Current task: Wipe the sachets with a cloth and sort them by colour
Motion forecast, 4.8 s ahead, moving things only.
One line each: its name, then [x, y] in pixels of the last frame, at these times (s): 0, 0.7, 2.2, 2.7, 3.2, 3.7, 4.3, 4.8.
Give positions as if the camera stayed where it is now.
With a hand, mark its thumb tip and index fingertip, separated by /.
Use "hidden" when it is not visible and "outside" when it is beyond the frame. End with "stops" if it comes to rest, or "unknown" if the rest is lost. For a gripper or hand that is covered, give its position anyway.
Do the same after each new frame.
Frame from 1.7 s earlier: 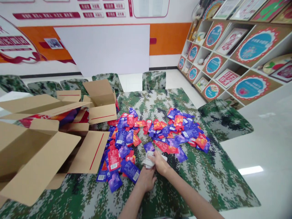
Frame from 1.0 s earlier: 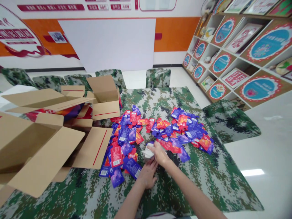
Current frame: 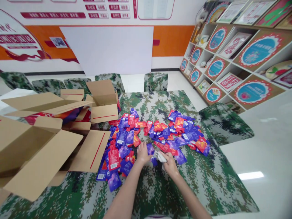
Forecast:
white cloth: [161, 157] [160, 150] [143, 154] [151, 148] [153, 154] [157, 154] [155, 154] [158, 155]
purple sachet: [151, 152] [150, 148] [147, 145] [147, 153] [148, 149] [136, 137] [122, 124] [124, 128]
left hand: [151, 157]/[147, 143] [146, 154]/[150, 152] [151, 175]/[151, 159] [148, 169]/[148, 154] [148, 158]/[143, 145] unknown
right hand: [166, 162]/[159, 151] [164, 154]/[160, 144] [146, 153]/[144, 150] [155, 151]/[150, 144] [157, 157]/[153, 149] [159, 156]/[156, 147] [157, 156]/[154, 148] [160, 156]/[157, 149]

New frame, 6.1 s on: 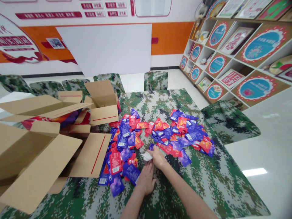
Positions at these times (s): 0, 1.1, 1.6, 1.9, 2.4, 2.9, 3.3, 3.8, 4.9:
white cloth: [147, 156] [146, 148] [156, 151] [159, 156] [166, 155] [161, 154] [144, 164] [145, 147] [161, 158]
purple sachet: [152, 148] [150, 155] [151, 151] [152, 152] [150, 143] [150, 156] [148, 150] [149, 156] [150, 155]
left hand: [157, 180]/[155, 164] [157, 180]/[155, 162] [150, 164]/[151, 153] [152, 151]/[151, 140] [150, 146]/[153, 144] [148, 171]/[155, 162] [155, 181]/[156, 166] [156, 181]/[155, 163] [151, 160]/[145, 147]
right hand: [151, 153]/[148, 151] [151, 147]/[148, 145] [161, 154]/[157, 144] [166, 162]/[162, 149] [169, 158]/[166, 150] [165, 158]/[161, 147] [149, 161]/[145, 157] [151, 147]/[146, 142] [166, 162]/[161, 152]

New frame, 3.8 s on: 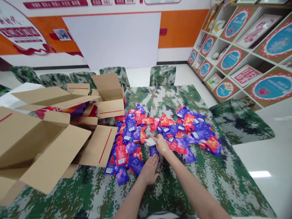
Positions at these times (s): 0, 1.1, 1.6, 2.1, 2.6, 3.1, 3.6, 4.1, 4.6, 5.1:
white cloth: [151, 142] [166, 154] [163, 153] [162, 152] [162, 151] [166, 154] [170, 153] [167, 148] [158, 142] [150, 136]
purple sachet: [154, 151] [155, 151] [158, 149] [131, 118] [131, 116] [132, 122] stops
red sachet: [155, 124] [155, 124] [155, 124] [155, 124] [155, 124] [155, 124] [153, 140] [152, 148] [151, 143] [152, 147]
left hand: [161, 175]/[160, 158] [156, 155]/[150, 142] [157, 151]/[154, 139] [132, 119]/[132, 115] [139, 123]/[140, 120] [155, 139]/[154, 130] [157, 153]/[156, 147] [153, 169]/[155, 155] [158, 169]/[157, 156] [159, 170]/[157, 152]
right hand: [157, 142]/[152, 137] [171, 158]/[166, 148] [168, 158]/[163, 149] [165, 154]/[162, 146] [166, 154]/[161, 146] [168, 156]/[164, 148] [173, 155]/[169, 147] [168, 151]/[165, 143] unknown

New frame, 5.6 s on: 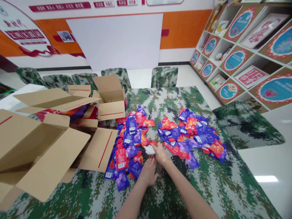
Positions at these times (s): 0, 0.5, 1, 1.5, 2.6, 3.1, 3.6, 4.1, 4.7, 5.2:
white cloth: [150, 150] [157, 143] [167, 157] [166, 156] [149, 159] [151, 141] [151, 141] [152, 141] [160, 157] [161, 154]
red sachet: [153, 145] [152, 150] [156, 152] [156, 140] [155, 146] [154, 145] [153, 144] [153, 152] [152, 149] [146, 131]
left hand: [159, 175]/[157, 159] [157, 171]/[159, 156] [155, 151]/[155, 141] [156, 143]/[159, 140] [159, 176]/[160, 163] unknown
right hand: [154, 151]/[150, 144] [162, 148]/[158, 138] [171, 162]/[166, 150] [170, 161]/[167, 150] [153, 157]/[150, 153] [156, 140]/[152, 136] unknown

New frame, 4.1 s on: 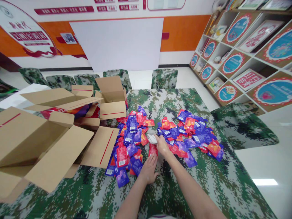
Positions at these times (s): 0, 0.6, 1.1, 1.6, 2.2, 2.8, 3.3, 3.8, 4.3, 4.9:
white cloth: [152, 139] [160, 155] [160, 152] [159, 153] [162, 160] [166, 156] [166, 146] [151, 154] [152, 147] [151, 141]
red sachet: [153, 150] [152, 148] [147, 131] [141, 116] [146, 120] stops
red sachet: [166, 122] [166, 122] [166, 122] [166, 122] [166, 121] [156, 129] [156, 150] [155, 144] [154, 152] [154, 152]
left hand: [159, 174]/[159, 157] [155, 155]/[154, 148] unknown
right hand: [159, 143]/[155, 135] [164, 161]/[162, 150] [164, 157]/[161, 147] [164, 157]/[160, 147] [166, 167]/[163, 155] [170, 160]/[166, 150] [169, 150]/[165, 141] [155, 152]/[152, 148] [158, 148]/[153, 142] [155, 141]/[152, 137]

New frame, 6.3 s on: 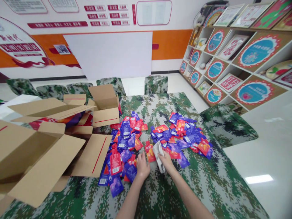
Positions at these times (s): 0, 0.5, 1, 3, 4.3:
white cloth: [158, 154] [147, 155] [144, 146] [148, 149] [173, 155]
red sachet: [150, 151] [147, 148] [148, 155] [131, 132] [133, 123]
left hand: [148, 164]/[145, 152] [153, 179]/[155, 164] [154, 178]/[154, 162] [129, 134]/[128, 128] [159, 142]/[163, 136]
right hand: [158, 155]/[157, 149] [153, 156]/[149, 148] [147, 143]/[145, 142] [148, 148]/[147, 146] [172, 154]/[172, 151]

